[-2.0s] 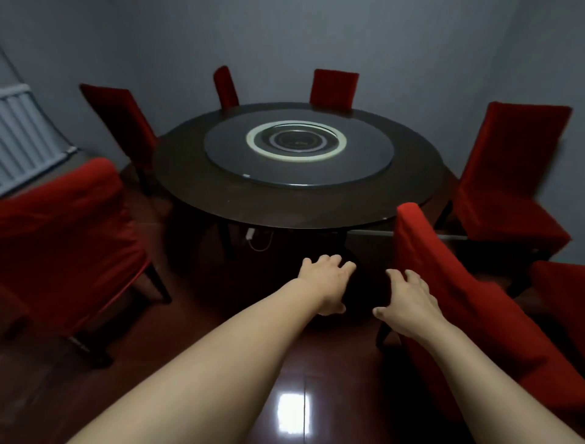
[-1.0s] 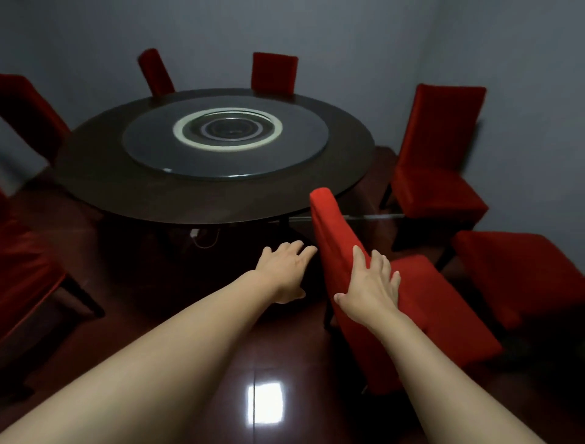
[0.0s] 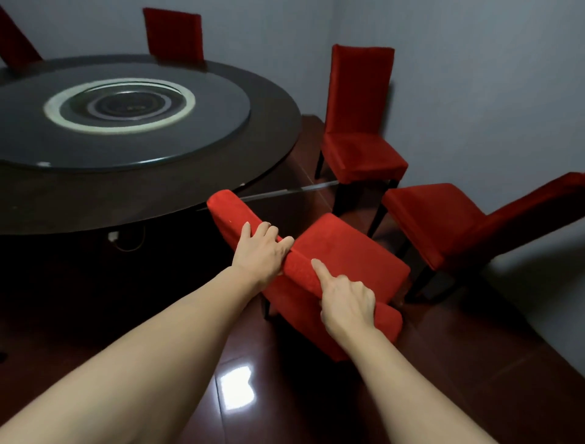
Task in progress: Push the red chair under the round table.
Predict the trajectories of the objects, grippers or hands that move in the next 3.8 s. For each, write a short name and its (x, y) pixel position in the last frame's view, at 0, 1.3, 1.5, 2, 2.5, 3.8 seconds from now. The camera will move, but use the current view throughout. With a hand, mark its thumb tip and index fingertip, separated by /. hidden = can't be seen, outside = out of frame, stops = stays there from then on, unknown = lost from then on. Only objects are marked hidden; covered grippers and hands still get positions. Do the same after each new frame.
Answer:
red fabric-covered chair: (315, 279) (324, 363) (339, 386) (378, 441) (407, 428) (403, 386)
left hand: (284, 262)/(289, 237) (279, 416)/(261, 374) (304, 438)/(278, 398) outside outside outside
right hand: (329, 286)/(316, 250) (385, 404)/(341, 364) (406, 407)/(354, 380) outside/(410, 432) (486, 398)/(442, 386) (456, 388)/(420, 353)

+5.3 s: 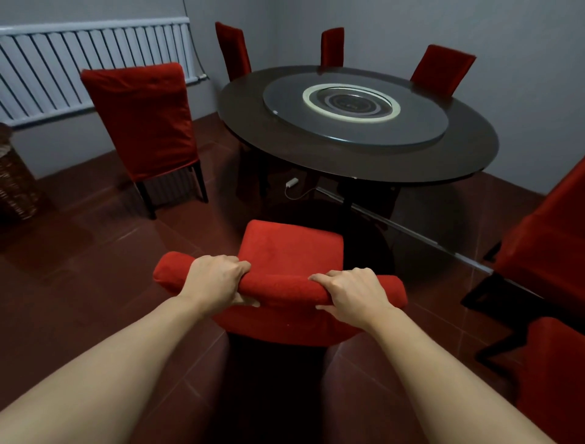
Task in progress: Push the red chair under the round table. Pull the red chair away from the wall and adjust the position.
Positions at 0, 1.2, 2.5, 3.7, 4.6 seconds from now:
red fabric-covered chair: (283, 288) (262, 264) (252, 260) (262, 246) (262, 246)
left hand: (261, 303)/(242, 275) (204, 248)/(198, 224) (188, 238)/(189, 215) (114, 213)/(103, 166) (39, 118)/(34, 89)
right hand: (309, 302)/(306, 271) (243, 254)/(251, 234) (207, 239)/(227, 227) (137, 217)/(159, 177) (71, 122)/(90, 97)

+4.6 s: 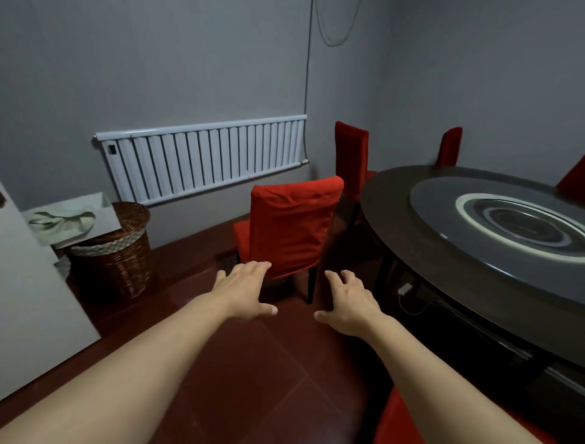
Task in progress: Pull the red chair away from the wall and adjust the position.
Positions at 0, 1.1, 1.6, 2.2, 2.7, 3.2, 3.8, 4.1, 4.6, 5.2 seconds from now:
red fabric-covered chair: (288, 229) (288, 229) (287, 220) (285, 223) (283, 233) (281, 235) (265, 235) (265, 233) (260, 224) (255, 203)
left hand: (277, 306)/(269, 257) (280, 194)/(279, 175) (286, 202)/(284, 186) (272, 206)/(273, 191) (254, 215)/(261, 202) (251, 216)/(258, 205) (233, 210)/(249, 201) (233, 210)/(250, 201) (232, 202)/(250, 197) (228, 187)/(246, 178)
right hand: (313, 313)/(328, 269) (293, 196)/(304, 175) (304, 201)/(303, 183) (291, 204)/(295, 191) (275, 220)/(286, 206) (271, 224)/(284, 211) (244, 221)/(261, 212) (248, 224)/(265, 213) (247, 215)/(263, 206) (237, 196)/(253, 191)

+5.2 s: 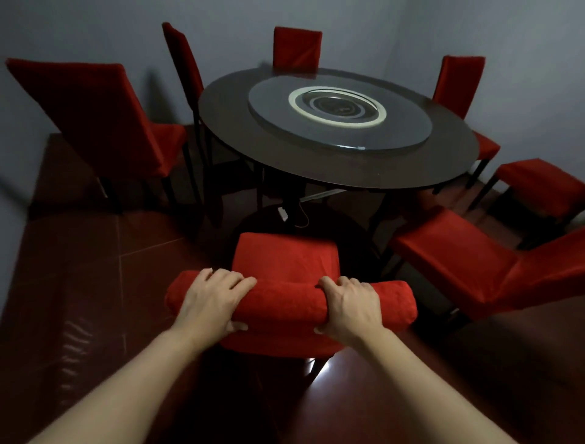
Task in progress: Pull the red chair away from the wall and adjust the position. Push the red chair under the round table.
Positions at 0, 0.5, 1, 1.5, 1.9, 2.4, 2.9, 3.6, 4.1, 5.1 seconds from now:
red fabric-covered chair: (283, 298) (281, 286) (271, 270) (256, 251) (285, 252) (276, 247) (262, 246) (291, 276) stops
left hand: (242, 345)/(249, 288) (254, 316)/(253, 270) (236, 294)/(243, 253) (227, 261)/(230, 225) (262, 280)/(262, 246) (244, 263)/(249, 229) (239, 255)/(243, 216) (226, 219)/(218, 197) (110, 177)/(105, 148) (7, 88)/outside
right hand: (310, 325)/(319, 284) (296, 308)/(311, 284) (284, 291)/(294, 275) (270, 276)/(284, 253) (309, 281)/(323, 255) (285, 265)/(301, 246) (276, 257)/(287, 227) (245, 223)/(259, 200) (143, 184)/(159, 158) (47, 92)/(59, 69)

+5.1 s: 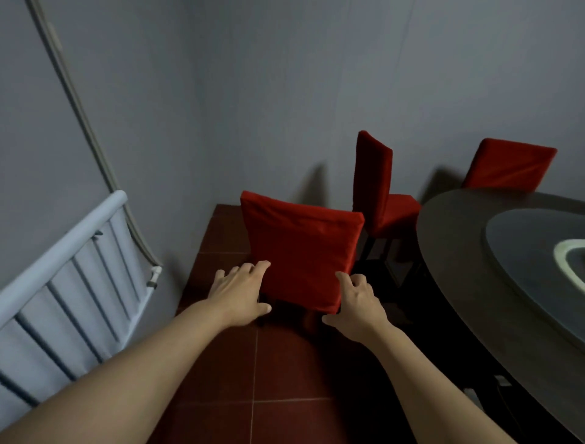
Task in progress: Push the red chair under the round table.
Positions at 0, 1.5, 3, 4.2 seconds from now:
red fabric-covered chair: (300, 252) (300, 240) (286, 255) (299, 249)
left hand: (272, 301)/(268, 253) (272, 219)/(280, 207) (242, 225)/(254, 221) (261, 218)/(270, 209)
right hand: (322, 316)/(338, 269) (298, 220)/(310, 211) (258, 235)/(272, 234) (274, 222)/(291, 221)

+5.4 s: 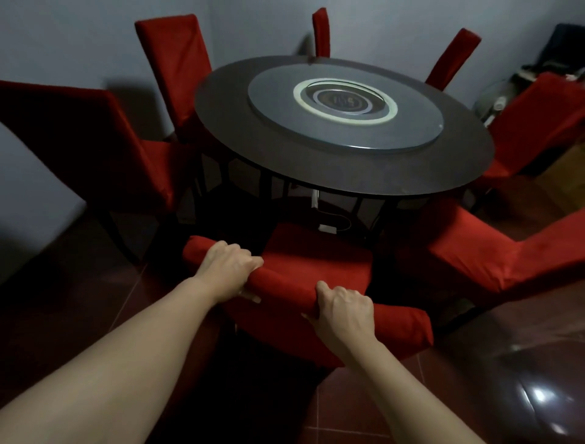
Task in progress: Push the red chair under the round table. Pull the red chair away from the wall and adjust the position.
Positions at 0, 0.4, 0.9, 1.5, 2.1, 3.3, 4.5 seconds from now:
red fabric-covered chair: (297, 293) (293, 288) (281, 285) (316, 276) (352, 286) (329, 297) hidden
left hand: (265, 297)/(256, 268) (250, 292)/(242, 266) (234, 302)/(235, 275) (291, 269)/(294, 244) (338, 288)/(326, 262) (312, 303)/(309, 265) (53, 163)/(48, 135)
right hand: (297, 303)/(320, 293) (289, 326)/(310, 310) (292, 329)/(319, 289) (331, 294)/(350, 274) (374, 300)/(378, 273) (337, 307)/(356, 259) (88, 162)/(107, 132)

